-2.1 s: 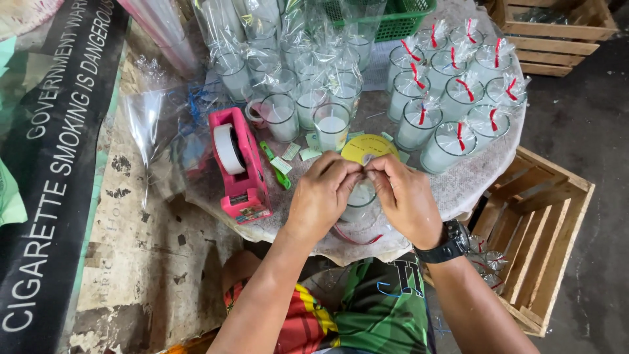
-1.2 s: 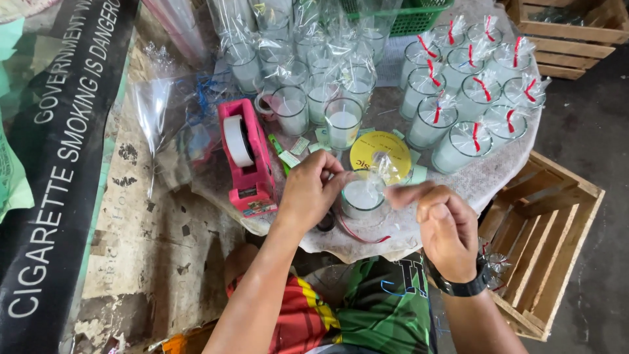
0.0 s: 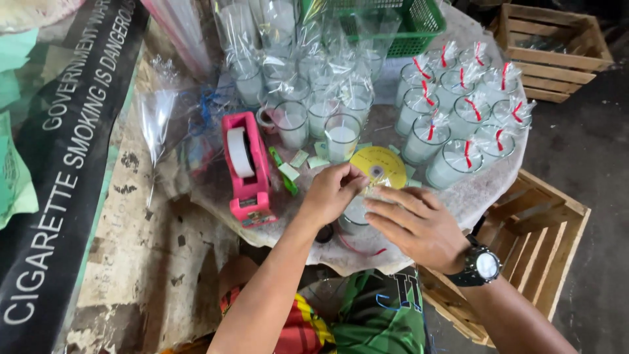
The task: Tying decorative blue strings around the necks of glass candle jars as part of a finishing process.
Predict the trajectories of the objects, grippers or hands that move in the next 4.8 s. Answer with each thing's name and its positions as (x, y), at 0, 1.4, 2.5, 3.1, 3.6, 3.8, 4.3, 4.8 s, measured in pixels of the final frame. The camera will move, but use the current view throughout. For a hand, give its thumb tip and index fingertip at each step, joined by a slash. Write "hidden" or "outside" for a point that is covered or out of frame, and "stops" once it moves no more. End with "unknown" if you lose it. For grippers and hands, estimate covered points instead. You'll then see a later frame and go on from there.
left hand: (370, 183)/(366, 183) (364, 192)/(363, 196) (356, 189)/(357, 194) (362, 187)/(362, 197) (362, 185)/(363, 191) (362, 189)/(363, 195) (367, 188)/(370, 201) (366, 185)/(362, 188)
right hand: (377, 217)/(367, 218) (383, 187)/(384, 184) (408, 192)/(396, 195) (389, 196)/(381, 200) (388, 201)/(381, 204) (398, 195)/(388, 203) (384, 190)/(379, 188) (377, 195)/(369, 200)

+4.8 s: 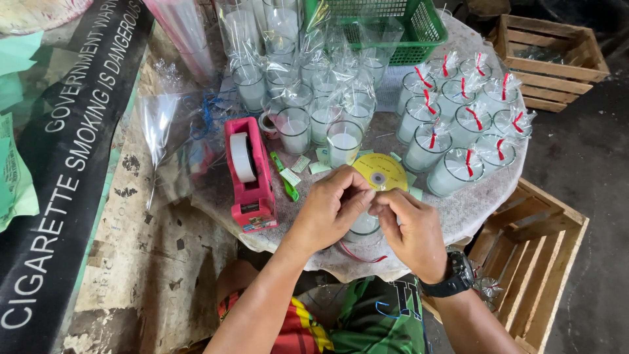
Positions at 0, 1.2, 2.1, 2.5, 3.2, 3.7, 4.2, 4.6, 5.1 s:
black-handled scissors: (333, 236) (333, 236) (333, 236) (333, 236) (333, 236) (333, 236) (332, 220) (317, 253) (307, 273)
left hand: (371, 193)/(366, 196) (366, 200)/(365, 206) (378, 204)/(364, 213) (371, 202)/(361, 207) (356, 190)/(344, 192) (338, 179)/(324, 187) (315, 225)/(317, 209) (302, 273)/(312, 245) (309, 316)/(301, 293)
right hand: (381, 203)/(373, 208) (382, 204)/(375, 205) (377, 212)/(390, 215) (391, 206)/(385, 196) (429, 229)/(418, 215) (422, 256)/(411, 257) (378, 215)/(374, 188) (368, 192)/(364, 190) (365, 202)/(356, 184)

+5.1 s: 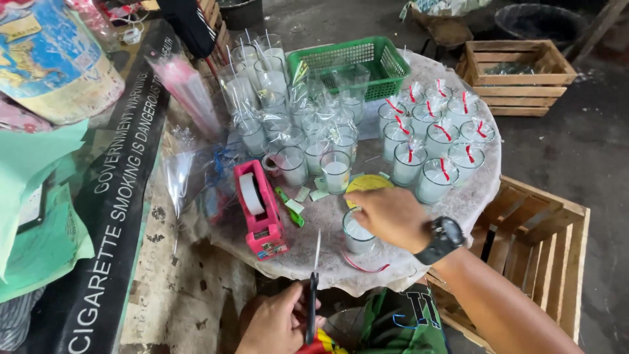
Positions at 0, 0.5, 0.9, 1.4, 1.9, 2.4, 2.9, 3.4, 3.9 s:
black-handled scissors: (314, 282) (310, 258) (343, 227) (319, 234) (324, 239) stops
red ribbon: (364, 270) (364, 270) (364, 270) (364, 270) (365, 233) (366, 189) (361, 195) (361, 203) (366, 220)
left hand: (322, 322)/(313, 303) (284, 282)/(288, 249) (320, 240)/(328, 217) (302, 253)/(303, 239) (343, 240)/(354, 219) (346, 190)/(345, 190) (344, 188)/(340, 188) (349, 204)/(352, 201) (352, 224)/(345, 225)
right hand: (356, 213)/(346, 199) (369, 210)/(363, 211) (393, 208)/(383, 208) (384, 270)/(380, 257) (350, 249)/(357, 245) (382, 182)/(382, 182) (385, 219)/(379, 212) (378, 204)/(375, 204) (376, 228)/(377, 226)

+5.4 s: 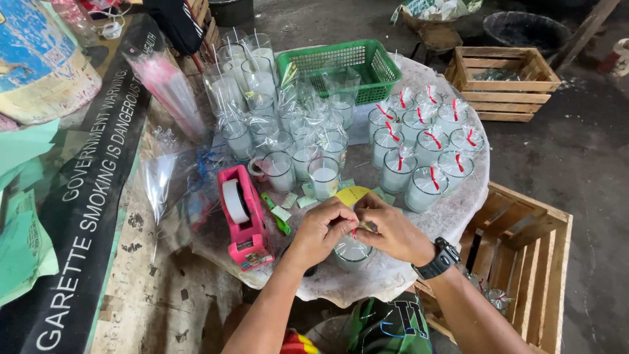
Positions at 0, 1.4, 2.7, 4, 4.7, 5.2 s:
red ribbon: (355, 231) (351, 215) (345, 238) (350, 247) (348, 256) (348, 256)
left hand: (356, 218)/(356, 222) (342, 215)/(342, 218) (344, 258)/(338, 259) (357, 264)/(347, 273) (290, 327)/(298, 283) (327, 313)/(331, 293)
right hand: (355, 229)/(356, 230) (355, 216)/(355, 219) (352, 220)/(354, 220) (346, 215)/(352, 218) (349, 301)/(344, 271) (342, 341)/(338, 286)

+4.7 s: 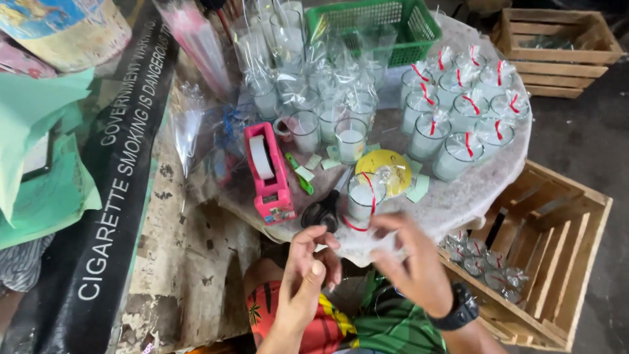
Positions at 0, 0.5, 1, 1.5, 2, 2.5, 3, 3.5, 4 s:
black-handled scissors: (330, 202) (330, 202) (332, 202) (323, 239) (374, 256) (375, 232) (324, 228) (325, 200) (349, 184)
red ribbon: (372, 209) (372, 209) (372, 209) (396, 195) (392, 205) (393, 210) (396, 222) stops
left hand: (317, 267)/(325, 231) (351, 261)/(356, 243) (328, 228)/(320, 206) (323, 275)/(321, 242) (376, 291)/(369, 271) (370, 261)/(374, 241) (305, 261)/(312, 219) (300, 221)/(310, 191) (325, 193)/(334, 181)
right hand: (374, 251)/(370, 224) (363, 289)/(362, 239) (368, 266)/(366, 262) (398, 205)/(395, 198) (395, 208)/(396, 206) (394, 208)/(398, 207) (381, 186)/(375, 165) (368, 183)/(366, 168) (374, 176)/(375, 168)

